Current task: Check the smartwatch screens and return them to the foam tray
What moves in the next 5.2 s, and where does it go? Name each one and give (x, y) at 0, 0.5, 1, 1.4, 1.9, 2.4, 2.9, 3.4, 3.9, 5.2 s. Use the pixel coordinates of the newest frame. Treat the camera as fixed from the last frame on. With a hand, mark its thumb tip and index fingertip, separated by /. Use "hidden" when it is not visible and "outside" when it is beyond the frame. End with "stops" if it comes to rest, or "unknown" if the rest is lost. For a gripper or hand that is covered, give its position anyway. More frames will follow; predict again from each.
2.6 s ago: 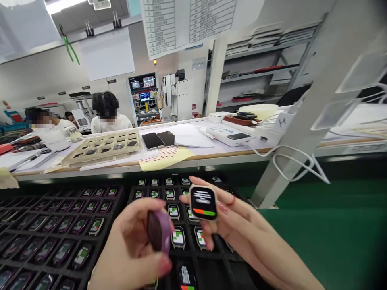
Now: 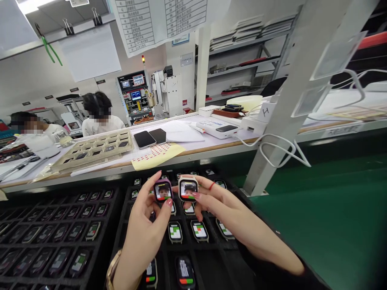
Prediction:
purple smartwatch: (163, 190) (158, 189) (158, 188) (158, 188) (159, 188) (158, 188) (157, 188) (156, 187) (147, 190) (144, 186)
cream smartwatch: (188, 188) (187, 190) (193, 184) (211, 171) (214, 169) (210, 171) (224, 166) (206, 174) (168, 137) (167, 139)
left hand: (170, 198)/(158, 174) (166, 196)/(154, 172) (166, 195)/(155, 172) (167, 195)/(154, 172) (168, 194)/(155, 172) (168, 194)/(155, 172) (167, 193)/(155, 172) (164, 195)/(154, 174) (155, 196)/(145, 175) (152, 189)/(141, 172)
right hand: (188, 191)/(178, 179) (194, 179)/(179, 180) (199, 175)/(184, 172) (218, 163)/(204, 157) (222, 161)/(207, 156) (219, 163)/(205, 158) (236, 158)/(221, 151) (218, 169)/(200, 161) (170, 130)/(164, 128) (169, 132)/(164, 132)

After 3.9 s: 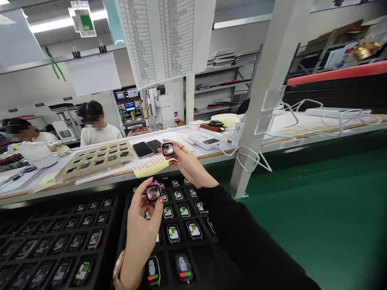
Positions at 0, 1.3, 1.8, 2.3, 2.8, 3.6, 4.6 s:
purple smartwatch: (153, 193) (150, 189) (149, 190) (149, 190) (149, 190) (150, 190) (133, 151)
left hand: (160, 196)/(150, 180) (158, 191)/(146, 178) (157, 192)/(145, 178) (158, 192)/(146, 178) (158, 192)/(146, 177) (156, 193)/(145, 177) (141, 153)/(133, 142)

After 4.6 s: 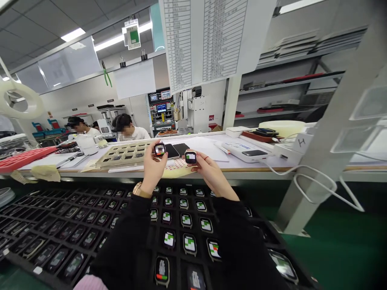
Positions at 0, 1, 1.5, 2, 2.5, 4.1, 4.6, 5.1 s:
purple smartwatch: (160, 150) (160, 150) (164, 157) (163, 164) (155, 175) (142, 257) hidden hidden
cream smartwatch: (190, 158) (191, 158) (190, 158) (187, 159) (173, 169) (225, 286) stops
left hand: (166, 153)/(160, 141) (167, 154)/(161, 141) (172, 164)/(165, 147) (170, 169)/(163, 152) (163, 180)/(157, 163) (142, 257)/(141, 231) (166, 224)/(169, 227) (168, 224)/(170, 230)
right hand: (194, 153)/(187, 151) (194, 154)/(188, 152) (194, 153)/(188, 154) (189, 155)/(184, 153) (170, 176)/(169, 163) (239, 268)/(231, 260) (281, 247)/(279, 255) (277, 244)/(274, 253)

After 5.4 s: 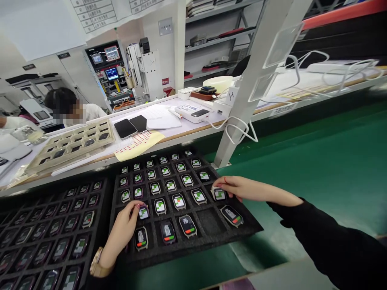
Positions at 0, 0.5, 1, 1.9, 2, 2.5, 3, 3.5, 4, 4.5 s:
purple smartwatch: (143, 213) (143, 211) (144, 212) (161, 215) (162, 216) (149, 216) (153, 220) hidden hidden hidden
left hand: (138, 204)/(144, 205) (143, 215)/(147, 204) (142, 220)/(147, 205) (158, 218)/(165, 206) (158, 219)/(166, 207) (156, 227)/(149, 203) (154, 225)/(155, 209) (191, 200)/(189, 183) (224, 199)/(220, 193) (229, 203)/(221, 189)
right hand: (216, 187)/(212, 190) (216, 184)/(212, 190) (210, 186)/(203, 189) (168, 215)/(165, 210) (166, 215)/(165, 210) (177, 204)/(172, 207) (206, 200)/(199, 200) (265, 208)/(254, 203) (288, 219)/(269, 212) (238, 204)/(222, 197)

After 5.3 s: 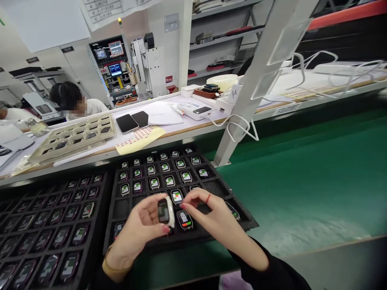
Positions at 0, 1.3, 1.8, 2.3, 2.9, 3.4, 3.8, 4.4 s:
purple smartwatch: hidden (151, 213) (151, 204) (157, 207) stops
cream smartwatch: (166, 212) (125, 207) (135, 199) (139, 197) (142, 197) stops
left hand: (172, 230)/(165, 195) (129, 212)/(125, 195) (142, 205)/(135, 189) (147, 200)/(137, 187) (150, 200)/(140, 187) stops
right hand: (182, 203)/(183, 204) (154, 221)/(140, 204) (148, 220)/(143, 195) (153, 219)/(148, 191) (156, 214)/(153, 196) (154, 216)/(153, 197) (157, 212)/(151, 194) (159, 214)/(150, 201)

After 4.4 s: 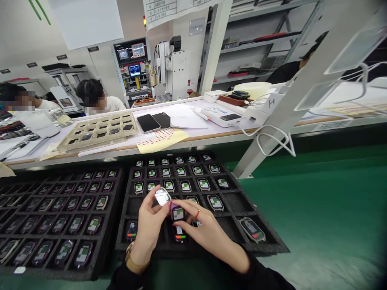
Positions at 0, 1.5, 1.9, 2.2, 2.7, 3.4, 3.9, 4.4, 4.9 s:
purple smartwatch: (177, 213) (198, 202) (197, 198) (192, 191) (170, 181) (186, 181) (195, 166) (198, 169) (197, 172)
cream smartwatch: (162, 197) (161, 183) (160, 176) (153, 173) (144, 173) (167, 180) (170, 171) (177, 175) (178, 176)
left hand: (171, 201)/(160, 186) (170, 190)/(160, 170) (170, 183)/(160, 163) (161, 179)/(152, 160) (149, 178)/(143, 160) (166, 178)/(166, 166) (176, 176)/(169, 159) (167, 172)/(172, 162) (176, 173)/(177, 161)
right hand: (178, 217)/(170, 203) (190, 176)/(189, 193) (181, 175)/(193, 197) (181, 167)/(187, 190) (165, 173)/(163, 174) (184, 190)/(179, 171) (194, 167)/(185, 157) (197, 163)/(188, 160) (190, 167)/(186, 166)

